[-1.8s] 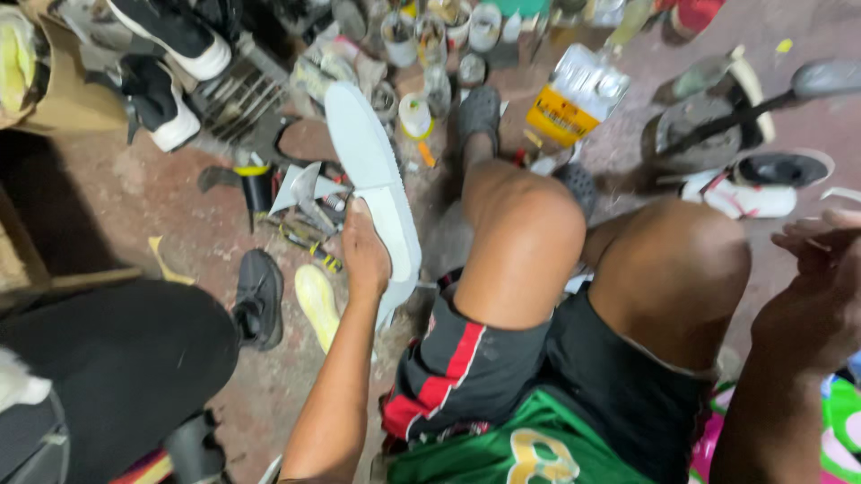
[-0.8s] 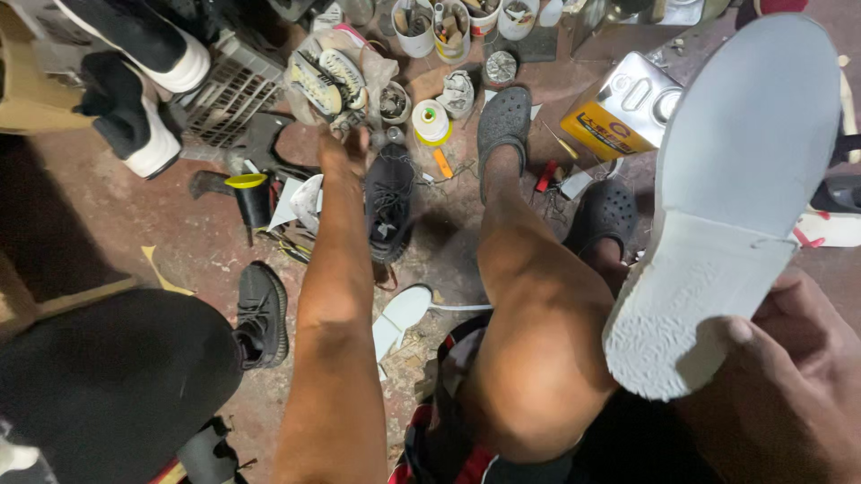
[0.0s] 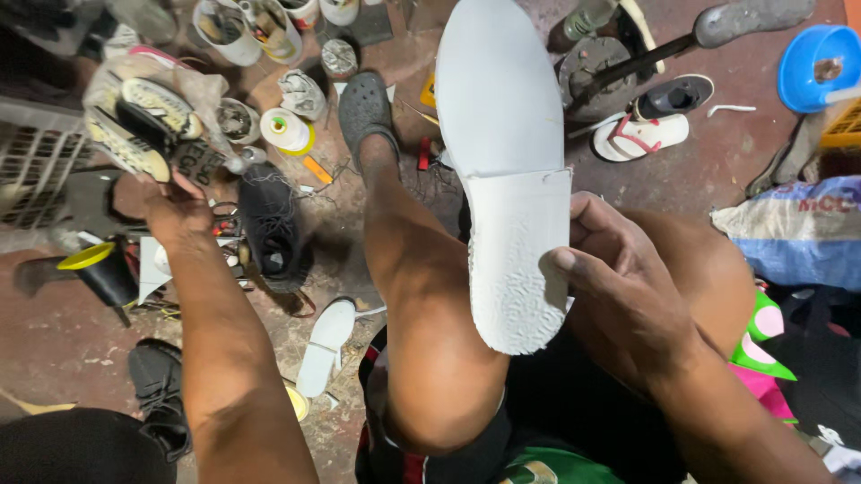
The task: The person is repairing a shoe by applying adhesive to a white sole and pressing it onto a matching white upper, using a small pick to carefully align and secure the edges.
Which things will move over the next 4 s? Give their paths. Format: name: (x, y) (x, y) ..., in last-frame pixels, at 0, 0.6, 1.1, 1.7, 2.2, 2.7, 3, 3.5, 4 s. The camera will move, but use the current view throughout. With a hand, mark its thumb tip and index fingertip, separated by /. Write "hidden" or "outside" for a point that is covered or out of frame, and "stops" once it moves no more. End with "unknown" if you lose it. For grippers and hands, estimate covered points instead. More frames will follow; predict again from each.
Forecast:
white full-length shoe sole: (511, 168) (515, 206) (422, 313) (400, 333) (371, 246) (220, 179) (291, 112) (298, 124) (348, 148)
cream lattice heel piece with black tread: (128, 145) (138, 203) (313, 340) (497, 325) (478, 335) (508, 261) (537, 187) (497, 210) (494, 192)
left hand: (131, 166)/(145, 149) (177, 263)/(170, 238) (333, 428)/(296, 364) (470, 391)/(432, 341) (395, 323)/(377, 301) (257, 294)/(267, 258) (350, 227)/(308, 185) (352, 211)/(326, 154) (382, 222)/(372, 164)
right hand: (556, 254)/(542, 220) (561, 282)/(541, 259) (479, 356)/(471, 320) (504, 350)/(492, 296) (499, 347)/(471, 297) (534, 256)/(513, 208) (540, 208)/(526, 159) (516, 230)/(498, 175) (520, 170)/(486, 149)

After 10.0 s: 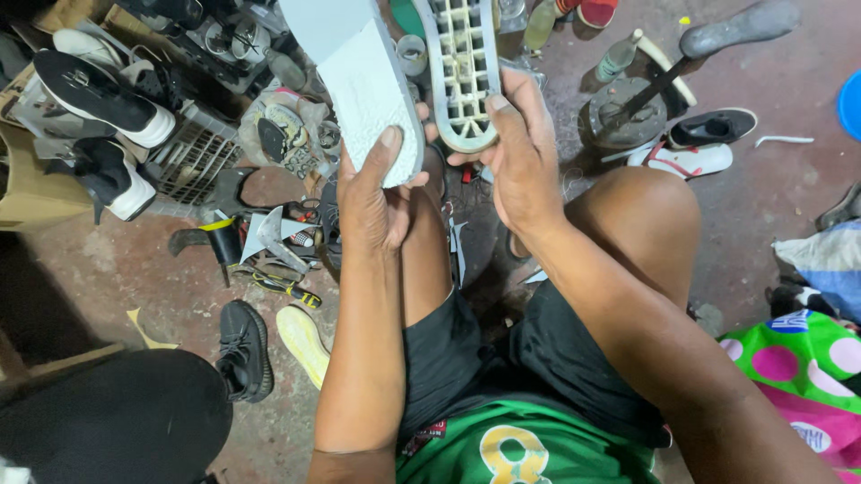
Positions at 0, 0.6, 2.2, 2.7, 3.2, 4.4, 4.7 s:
white full-length shoe sole: (350, 47) (358, 51) hidden hidden hidden (382, 110) (396, 137)
cream lattice heel piece with black tread: (461, 60) (450, 69) hidden hidden hidden (450, 111) (456, 132)

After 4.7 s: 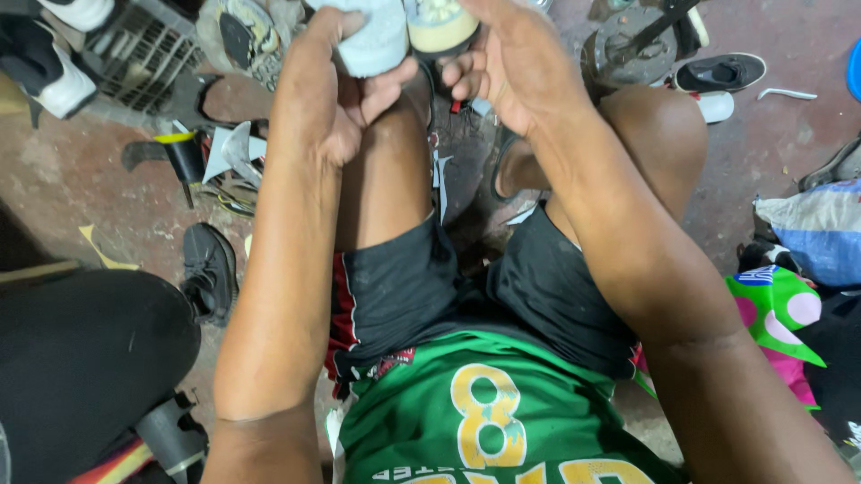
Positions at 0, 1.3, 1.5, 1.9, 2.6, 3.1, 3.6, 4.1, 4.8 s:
white full-length shoe sole: (366, 20) (376, 61) (375, 62) (373, 52) outside (266, 6) (279, 7) (286, 24) (282, 46)
cream lattice heel piece with black tread: (440, 20) (438, 54) (439, 51) (442, 46) (427, 43) (428, 115) (414, 78) (401, 59) (388, 68)
left hand: (349, 10)/(378, 11) (328, 14)/(379, 24) (329, 14)/(381, 25) (347, 21)/(382, 23) (350, 129)/(352, 66) (382, 175)/(357, 97) (357, 145)/(340, 89) (342, 129)/(320, 83) (344, 132)/(320, 88)
right hand: outside/(444, 18) (485, 13)/(460, 44) (486, 14)/(460, 43) (482, 5)/(454, 40) (439, 142)/(455, 74) (433, 207)/(454, 139) (430, 168)/(430, 113) (420, 146)/(418, 102) (409, 148)/(409, 105)

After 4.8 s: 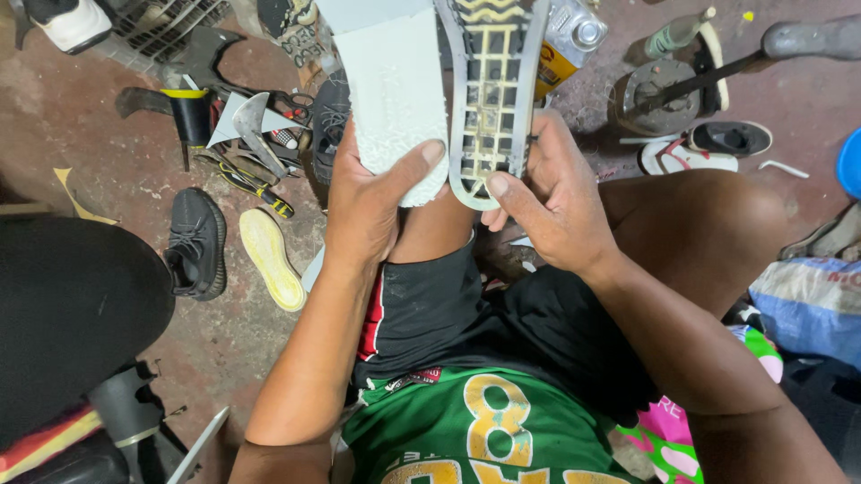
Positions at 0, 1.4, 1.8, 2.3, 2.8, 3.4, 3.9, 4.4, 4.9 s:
white full-length shoe sole: (387, 47) (390, 125) (362, 101) (315, 58) (264, 113) (185, 276) (224, 184) (281, 125) (309, 125)
cream lattice heel piece with black tread: (491, 94) (473, 133) (480, 118) (465, 118) (435, 206) (366, 355) (400, 268) (420, 182) (402, 162)
left hand: (430, 147)/(410, 95) (422, 132)/(415, 107) (394, 152)/(380, 115) (423, 201)/(404, 154) (414, 250)/(408, 186) (292, 262)/(356, 277) (390, 286)/(392, 243) (401, 245)/(384, 185) (386, 227)/(385, 181)
right hand: (494, 178)/(498, 133) (508, 121)/(481, 126) (509, 172)/(495, 126) (493, 219)/(494, 148) (470, 282)/(484, 215) (459, 344)/(423, 312) (446, 330)/(452, 257) (451, 267)/(453, 204) (460, 251)/(441, 170)

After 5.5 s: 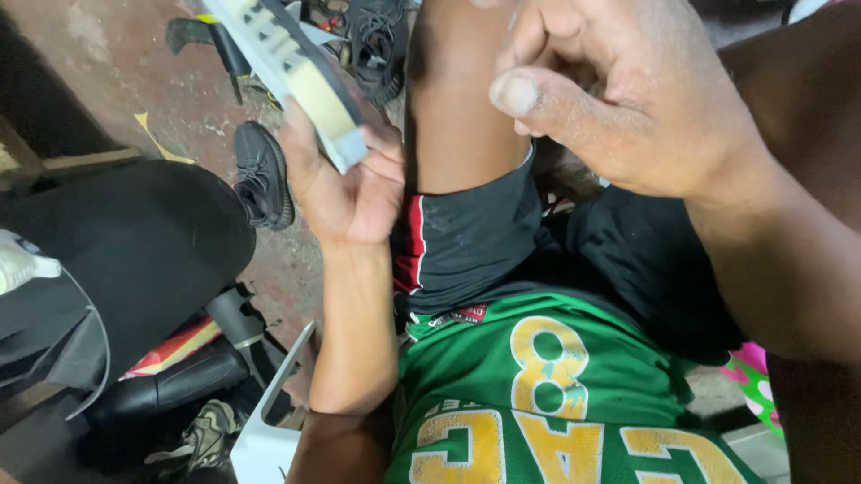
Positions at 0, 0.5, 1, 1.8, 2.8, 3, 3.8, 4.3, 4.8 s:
white full-length shoe sole: (262, 60) (329, 95) (321, 38) (303, 12) (317, 93) (312, 90) (364, 46) (344, 28) outside
cream lattice heel piece with black tread: (289, 54) (312, 59) (458, 38) (458, 133) (437, 258) (431, 249) (487, 196) (471, 186) (374, 176)
left hand: (289, 114)/(318, 81) (283, 76)/(310, 60) (418, 105)/(389, 52) (429, 195)/(415, 88) (409, 276)/(417, 201) (408, 265)/(416, 193) (451, 224)/(466, 130) (449, 219)/(461, 125) (375, 127)/(400, 114)
right hand: (506, 87)/(512, 81) (511, 74)/(535, 85) (481, 109)/(516, 9) outside outside outside (506, 284)/(465, 88) (494, 279)/(451, 73) (836, 59)/outside

